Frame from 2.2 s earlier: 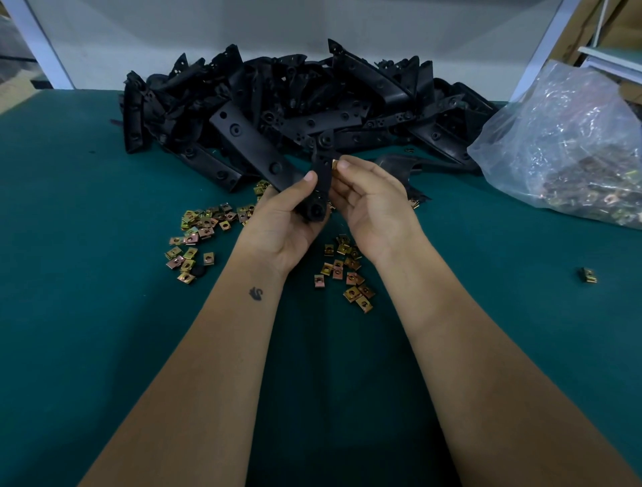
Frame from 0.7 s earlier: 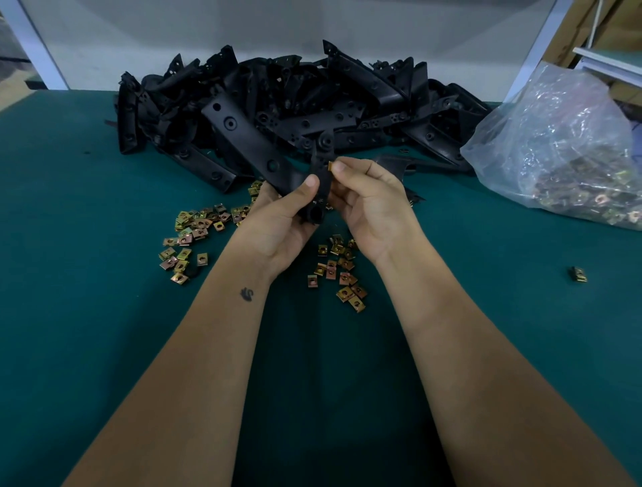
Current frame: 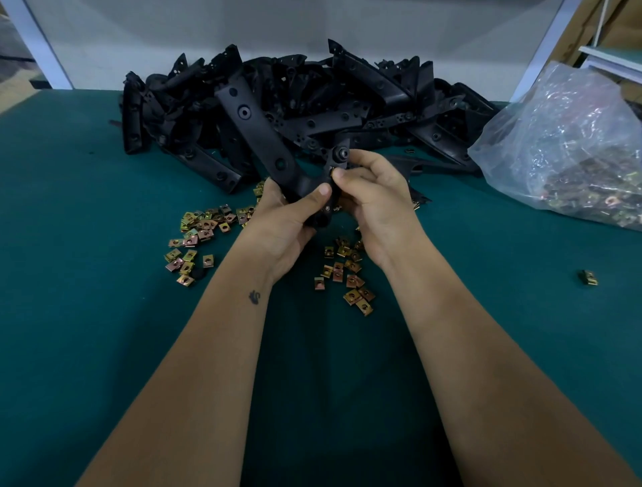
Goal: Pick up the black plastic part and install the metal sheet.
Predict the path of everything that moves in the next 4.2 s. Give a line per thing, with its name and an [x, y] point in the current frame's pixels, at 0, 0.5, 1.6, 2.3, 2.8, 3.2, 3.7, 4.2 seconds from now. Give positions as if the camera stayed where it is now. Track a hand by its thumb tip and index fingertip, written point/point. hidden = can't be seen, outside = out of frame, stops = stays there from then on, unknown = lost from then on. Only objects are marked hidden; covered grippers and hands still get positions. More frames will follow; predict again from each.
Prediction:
black angled plastic part: [281, 161] [230, 161] [246, 157] [256, 154] [266, 160] [270, 160] [260, 165] [267, 175]
small brass metal clip: [332, 173] [285, 152] [299, 142] [310, 140] [319, 148] [324, 151] [305, 139] [308, 127]
small brass metal clip: hidden hidden [321, 180] [323, 177] [322, 183] [323, 184] [317, 175] [331, 154]
left hand: [329, 186]/[313, 169] [278, 167]/[267, 159] [302, 183]/[284, 166] [309, 184]/[295, 156] [316, 190]/[305, 155] [323, 195]/[309, 156] [317, 187]/[290, 162] [282, 166]/[283, 171]
right hand: [330, 175]/[334, 159] [313, 210]/[304, 192] [331, 180]/[324, 172] [328, 176]/[326, 163] [322, 181]/[329, 156] [320, 185]/[328, 159] [334, 170]/[323, 160] [336, 163]/[329, 158]

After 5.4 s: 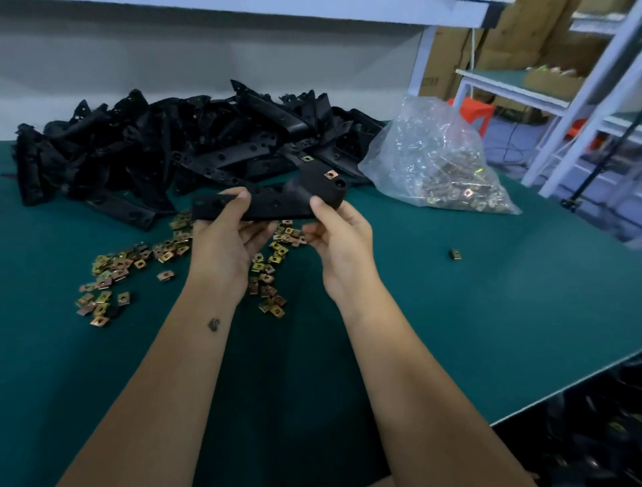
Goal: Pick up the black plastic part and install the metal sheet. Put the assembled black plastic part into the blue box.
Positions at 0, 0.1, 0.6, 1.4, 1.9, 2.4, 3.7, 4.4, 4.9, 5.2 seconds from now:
black angled plastic part: [278, 203] [329, 209] outside outside hidden hidden hidden hidden hidden hidden
black angled plastic part: hidden hidden hidden hidden hidden hidden [218, 166] [146, 203] [148, 206] [194, 204]
small brass metal clip: [307, 159] [360, 165] hidden hidden hidden hidden hidden hidden hidden hidden
small brass metal clip: [331, 175] [384, 183] hidden hidden hidden hidden hidden hidden hidden hidden
left hand: [245, 193]/[236, 195] [297, 199]/[288, 201] [625, 309]/[623, 306] outside [631, 397]/outside [353, 248]/[368, 256] [200, 190]/[216, 185] [188, 210]/[166, 193] [187, 207]/[169, 193] [208, 207]/[172, 181]
right hand: [309, 203]/[311, 202] [342, 203]/[348, 201] outside outside outside [347, 209]/[341, 230] [269, 207]/[251, 213] [251, 217]/[244, 202] [239, 224]/[237, 221] [241, 215]/[227, 178]

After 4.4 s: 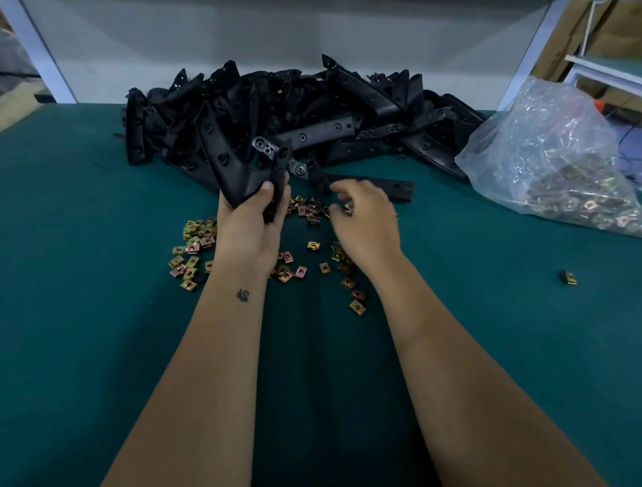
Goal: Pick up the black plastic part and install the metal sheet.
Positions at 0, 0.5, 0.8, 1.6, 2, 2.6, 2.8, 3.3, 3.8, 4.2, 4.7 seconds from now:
black angled plastic part: [236, 176] [238, 179] [281, 182] [262, 159] [218, 182] [222, 185] [227, 183] [263, 189] [266, 188] stops
small brass metal clip: hidden hidden hidden hidden hidden [280, 256] [291, 247] [331, 176] stops
left hand: [273, 187]/[255, 167] [273, 184]/[258, 168] [294, 187]/[262, 156] [300, 170]/[312, 172] [267, 173]/[270, 177] [266, 173]/[267, 174] [273, 177]/[273, 180] [304, 184]/[310, 186] [302, 185]/[314, 185] stops
right hand: [333, 202]/[327, 185] [320, 208]/[318, 205] [325, 199]/[317, 158] [302, 179]/[294, 186] [309, 197]/[297, 206] [278, 256]/[284, 247] [289, 246]/[291, 242] [332, 184]/[329, 175] [331, 179]/[324, 168] [331, 178]/[327, 163] [333, 175]/[333, 158]

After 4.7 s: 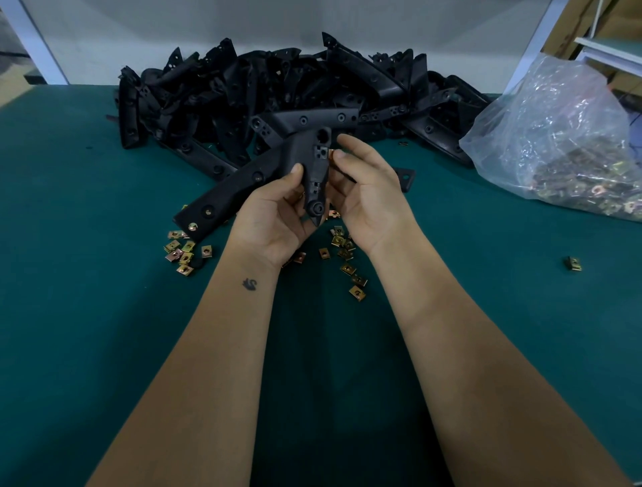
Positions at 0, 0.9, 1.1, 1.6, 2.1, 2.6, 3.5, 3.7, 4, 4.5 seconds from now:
black angled plastic part: [267, 171] [268, 171] [267, 170] [266, 171] [260, 168] [208, 176] [246, 164] stops
small brass metal clip: [332, 155] [332, 155] [330, 153] [321, 155] [314, 146] [250, 140] [289, 129] [293, 129] stops
small brass metal clip: hidden hidden hidden hidden hidden [288, 236] [310, 161] [313, 166] [308, 166] [308, 168]
left hand: [304, 170]/[317, 166] [307, 171]/[320, 167] [306, 170]/[320, 165] [305, 171]/[316, 167] [298, 166]/[310, 161] [242, 160]/[249, 163] [289, 165]/[294, 159] [290, 164]/[296, 161] stops
right hand: [332, 157]/[333, 139] [333, 158]/[334, 138] [328, 158]/[332, 137] [320, 159]/[334, 147] [316, 151]/[311, 155] [286, 238]/[284, 233] [316, 167]/[312, 157] [318, 170]/[314, 160] [313, 172]/[308, 163] [308, 167]/[299, 170]

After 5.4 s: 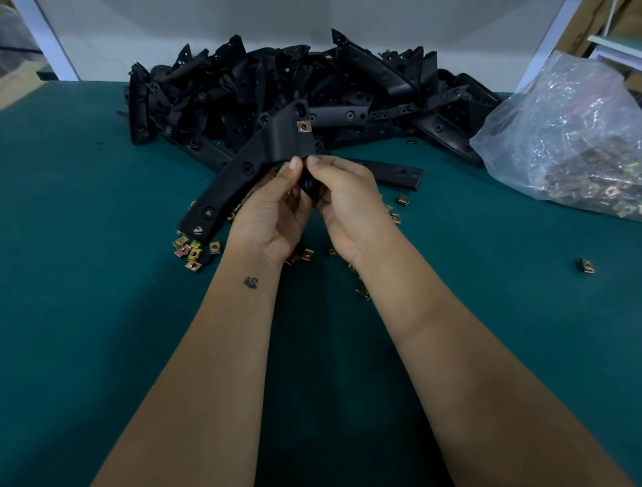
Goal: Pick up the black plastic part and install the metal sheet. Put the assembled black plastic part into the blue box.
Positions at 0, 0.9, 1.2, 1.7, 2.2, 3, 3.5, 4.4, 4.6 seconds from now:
black angled plastic part: [256, 161] [256, 159] [304, 141] [330, 136] [330, 139] outside outside hidden hidden
small brass metal clip: [304, 127] [309, 128] [360, 131] [365, 111] [370, 90] outside outside hidden hidden
small brass metal clip: hidden [315, 164] [344, 155] [397, 139] [378, 126] outside outside hidden hidden
left hand: [300, 165]/[305, 161] [289, 157]/[311, 157] [290, 156]/[291, 156] [283, 156]/[270, 150] [299, 165]/[295, 153] outside outside outside [445, 191]/[474, 198]
right hand: [306, 164]/[298, 168] [300, 165]/[309, 167] [340, 151]/[343, 162] [379, 139]/[382, 160] [362, 162]/[365, 156] outside outside outside [497, 185]/[481, 183]

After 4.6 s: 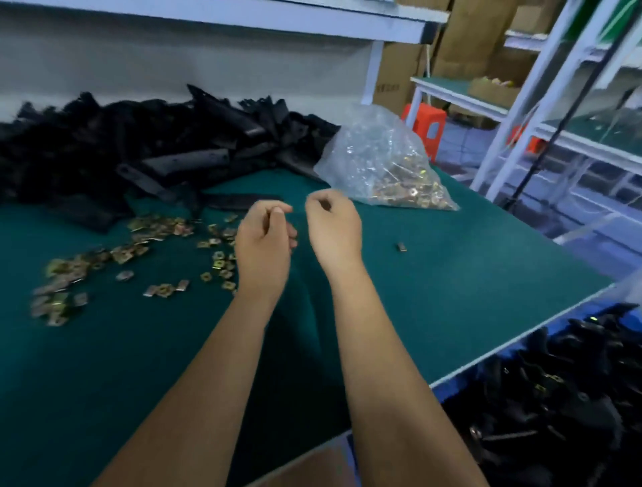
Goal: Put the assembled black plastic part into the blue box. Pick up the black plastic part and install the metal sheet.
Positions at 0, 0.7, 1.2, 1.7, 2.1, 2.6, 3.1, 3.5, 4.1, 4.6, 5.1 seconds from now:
black angled plastic part: [226, 202] [215, 203] [213, 186] [210, 211] [79, 189] [80, 198] [100, 202] [104, 203] [116, 206] stops
small brass metal clip: hidden hidden hidden hidden hidden [196, 243] [191, 199] [197, 197] [185, 196] [177, 203] [172, 205]
left hand: [273, 211]/[291, 213] [168, 232]/[187, 228] [131, 208]/[140, 199] [201, 225]/[197, 212] [126, 208]/[118, 204] [136, 212]/[125, 204] [141, 213]/[135, 203] [151, 214]/[141, 200] [170, 220]/[162, 197] [153, 204]/[172, 198] [156, 204]/[165, 200]
right hand: [312, 201]/[302, 201] [247, 207]/[268, 190] [269, 181]/[267, 183] [273, 172]/[262, 174] [242, 197]/[231, 195] [196, 243]/[196, 240] [193, 208]/[188, 192] [199, 202]/[199, 194] [184, 204]/[182, 197] [173, 209]/[169, 205] [163, 213]/[157, 211]

